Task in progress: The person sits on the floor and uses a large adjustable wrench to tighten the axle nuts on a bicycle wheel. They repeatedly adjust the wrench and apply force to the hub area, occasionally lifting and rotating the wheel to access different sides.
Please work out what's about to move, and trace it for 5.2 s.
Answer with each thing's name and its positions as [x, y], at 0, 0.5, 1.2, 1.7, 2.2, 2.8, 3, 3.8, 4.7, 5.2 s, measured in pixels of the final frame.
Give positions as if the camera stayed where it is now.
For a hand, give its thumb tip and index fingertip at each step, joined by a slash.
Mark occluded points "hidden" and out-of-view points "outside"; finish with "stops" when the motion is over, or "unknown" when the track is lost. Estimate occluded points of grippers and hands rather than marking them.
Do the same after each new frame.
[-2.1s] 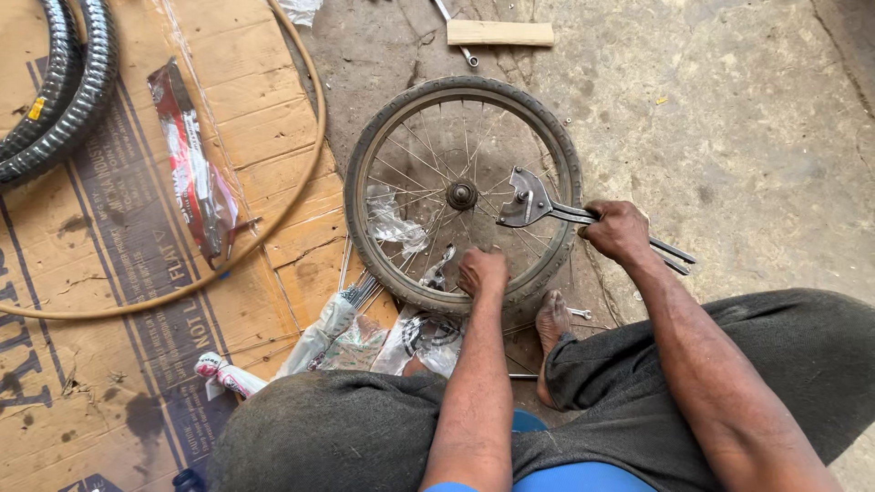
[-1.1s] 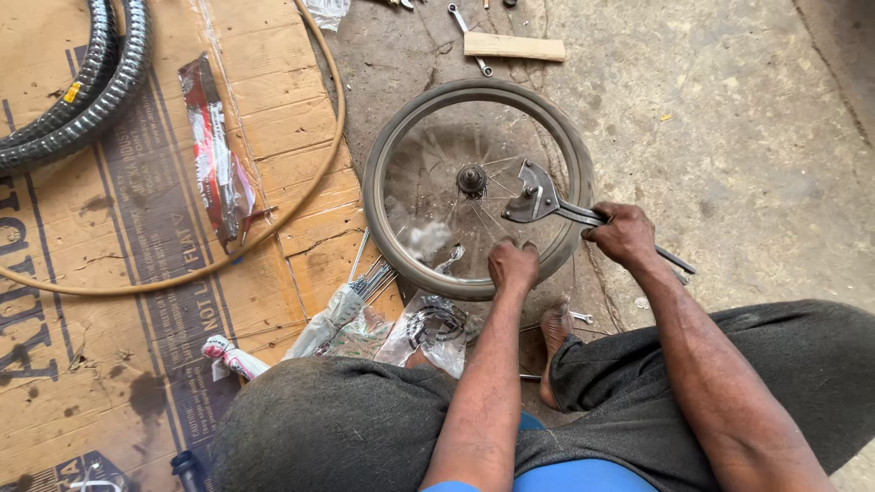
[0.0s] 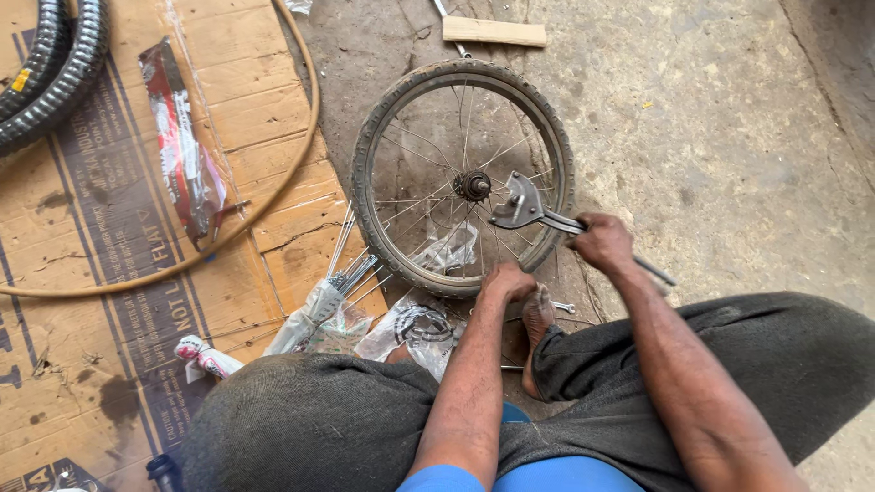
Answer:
large long-handled metal wrench: [550, 219] [534, 229] [525, 227] [523, 220] [523, 217] [525, 218] [525, 219] [521, 219] [507, 207] [515, 212]
left hand: [528, 286]/[516, 281] [526, 274]/[514, 273] [532, 247]/[521, 246] [485, 216]/[482, 218] [484, 214]/[480, 220] [484, 217]/[484, 219] [487, 218]/[485, 220] [492, 218]/[488, 224] [499, 220]/[494, 229] [498, 222]/[491, 228]
right hand: [570, 239]/[570, 232] [544, 251]/[554, 234] [536, 249]/[542, 244] [533, 245]/[540, 237] [538, 243]/[544, 238] [539, 244]/[545, 237] [541, 246]/[545, 236] [530, 176]/[523, 180] [518, 200]/[506, 197] [519, 201]/[522, 212]

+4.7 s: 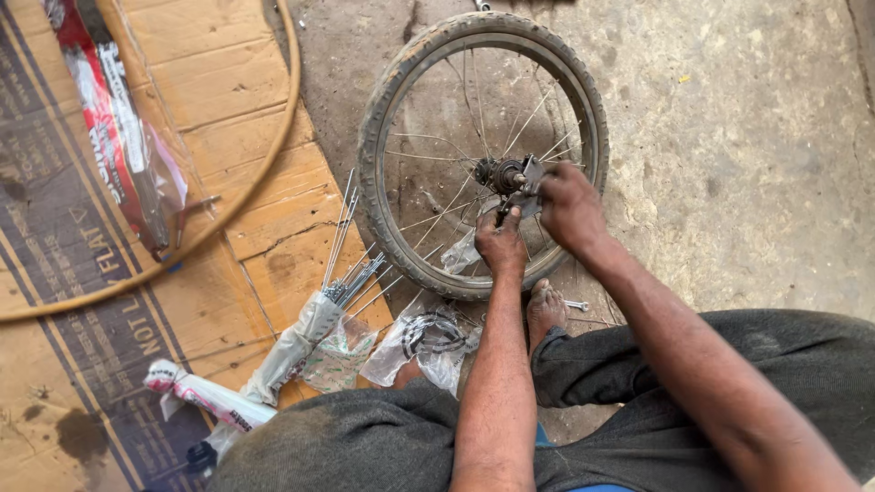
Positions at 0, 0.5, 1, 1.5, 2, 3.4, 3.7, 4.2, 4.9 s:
large long-handled metal wrench: [530, 195] [538, 202] [547, 208] [552, 201] [550, 195] [552, 193] [551, 195] [535, 181] [553, 193]
right hand: [546, 190]/[532, 186] [547, 192]/[548, 203] [571, 239]/[571, 230] [587, 223]/[583, 222] [568, 217]/[576, 197] [571, 217]/[576, 199] [574, 210]/[582, 191] [537, 197]/[543, 196] [566, 215]/[586, 225]

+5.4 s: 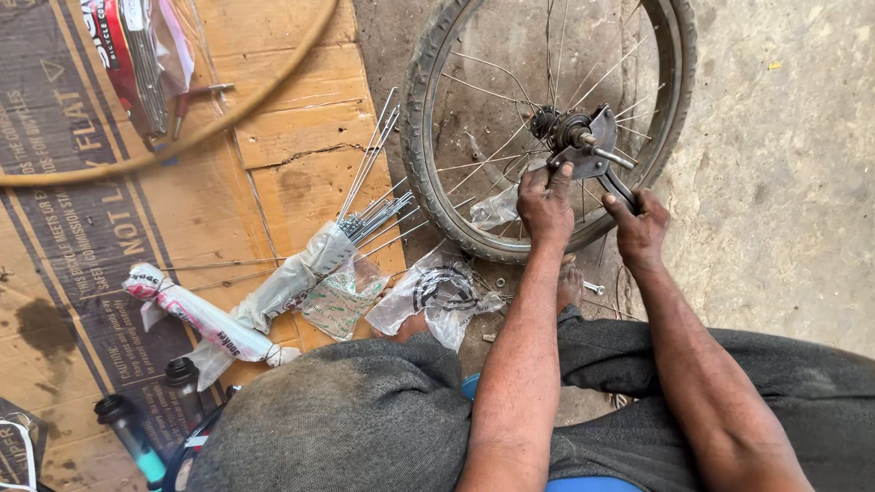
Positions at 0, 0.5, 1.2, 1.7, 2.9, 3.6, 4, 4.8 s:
bicycle wheel: [550, 108] [541, 108] [540, 105] [544, 104] [537, 105] stops
large long-handled metal wrench: [603, 172] [598, 160] [598, 160] [595, 144] [586, 152] [590, 166] [587, 155] [579, 170]
left hand: [571, 166]/[566, 179] [573, 167]/[557, 176] [566, 171]/[555, 167] [570, 174]/[555, 169] [553, 194]/[557, 191] [549, 180]/[551, 176] [547, 188]/[550, 187] [443, 179]/[398, 192]
right hand: [606, 196]/[623, 211] [613, 176]/[628, 166] [628, 127]/[622, 121] [610, 150]/[594, 174] [582, 165]/[598, 168] [617, 162]/[627, 166] [609, 157]/[611, 174] [594, 198]/[603, 209]

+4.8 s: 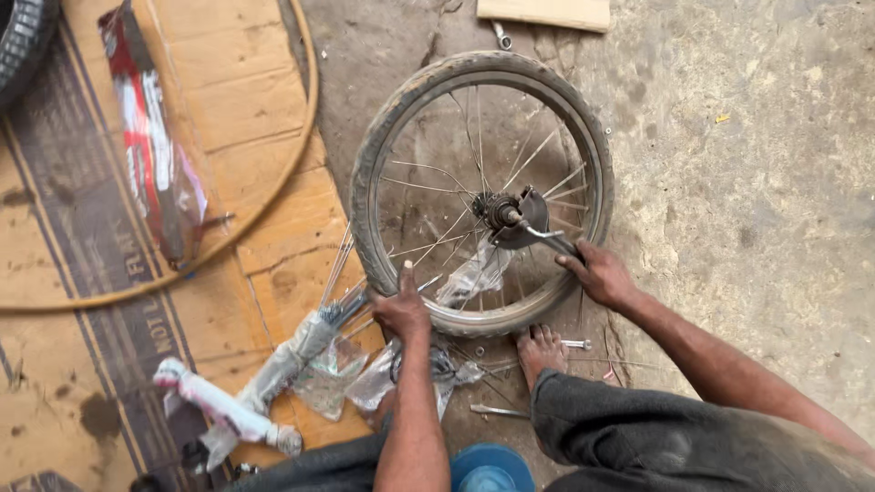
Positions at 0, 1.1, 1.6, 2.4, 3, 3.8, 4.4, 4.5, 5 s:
bicycle wheel: [481, 194] [475, 197] [498, 191] [492, 186] [494, 211] [479, 200] stops
large long-handled metal wrench: [544, 236] [596, 255] [612, 246] [641, 268] [566, 259] [544, 252] [541, 249] [542, 248] [534, 241]
left hand: [409, 265]/[379, 279] [374, 216]/[339, 226] [425, 259]/[395, 269] [502, 301]/[487, 309] [532, 258]/[513, 257] [514, 254]/[520, 259] [520, 254]/[525, 261] stops
right hand: [562, 261]/[577, 268] [617, 276]/[623, 289] [624, 266]/[625, 283] [653, 296]/[663, 315] [578, 282]/[590, 296] [573, 278]/[589, 287] [569, 264]/[584, 271] [570, 250]/[581, 260] [557, 254]/[529, 246]

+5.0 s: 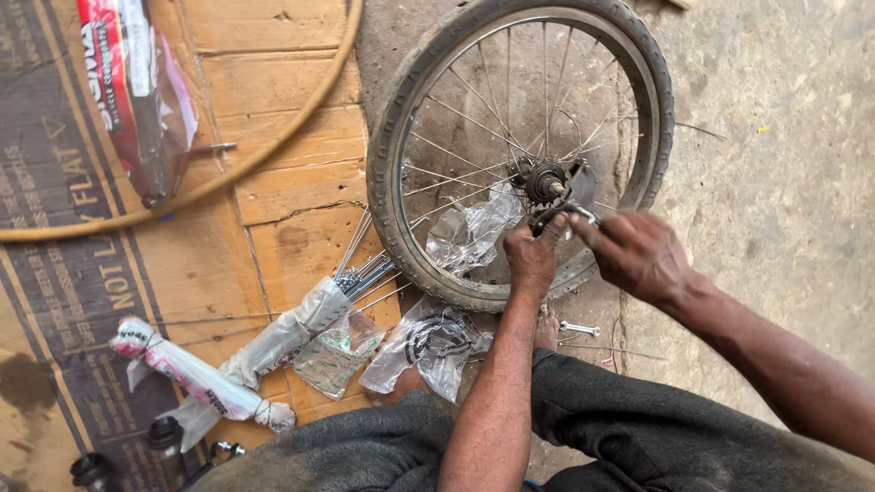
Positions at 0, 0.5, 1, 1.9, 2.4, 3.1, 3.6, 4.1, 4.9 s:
bicycle wheel: [521, 153] [515, 155] [515, 154] [516, 150] [515, 152] [516, 151] [520, 151] [519, 150] [502, 145]
left hand: [561, 215]/[558, 229] [556, 215]/[553, 238] [557, 211]/[558, 225] [553, 212]/[553, 217] [560, 211]/[559, 219] [557, 208]/[557, 221] [553, 209]/[555, 216] [551, 210]/[554, 221] [542, 204]/[543, 206]
right hand: [601, 223]/[572, 210] [586, 229]/[591, 220] [599, 231]/[601, 227] [608, 227]/[616, 218] [605, 217]/[610, 209] [612, 218]/[617, 213] [609, 201]/[599, 220] [597, 218]/[591, 209] [607, 226]/[612, 217]

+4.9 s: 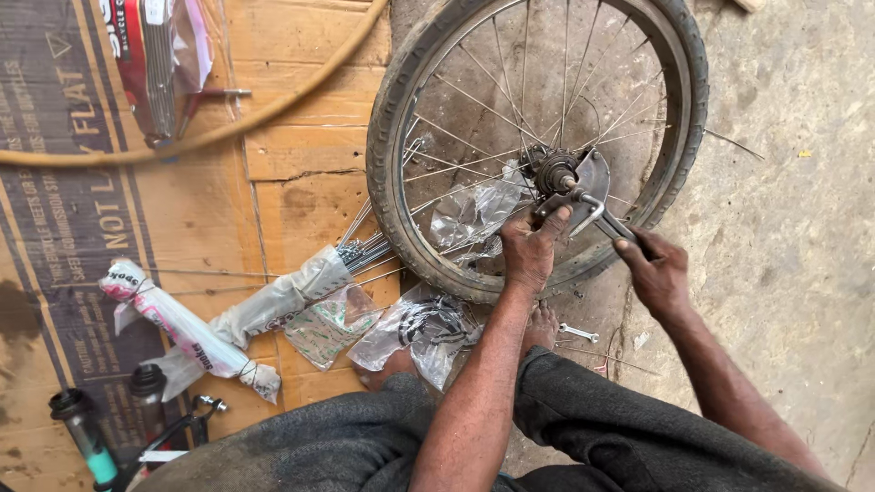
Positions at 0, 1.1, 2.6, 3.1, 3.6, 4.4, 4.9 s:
bicycle wheel: [537, 138] [525, 151] [538, 130] [533, 139] stops
large long-handled metal wrench: [599, 213] [602, 190] [593, 182] [597, 196] [595, 196] [584, 195] [590, 200]
left hand: [567, 210]/[565, 211] [593, 207]/[580, 221] [571, 202]/[561, 216] [571, 209]/[565, 209] [572, 210]/[564, 206] [566, 205]/[556, 209] [567, 206]/[560, 215]
right hand: [622, 244]/[628, 235] [625, 207]/[631, 194] [600, 203]/[598, 225] [618, 166]/[606, 157] [607, 209]/[628, 193] [586, 234]/[578, 214] [633, 176]/[644, 157]

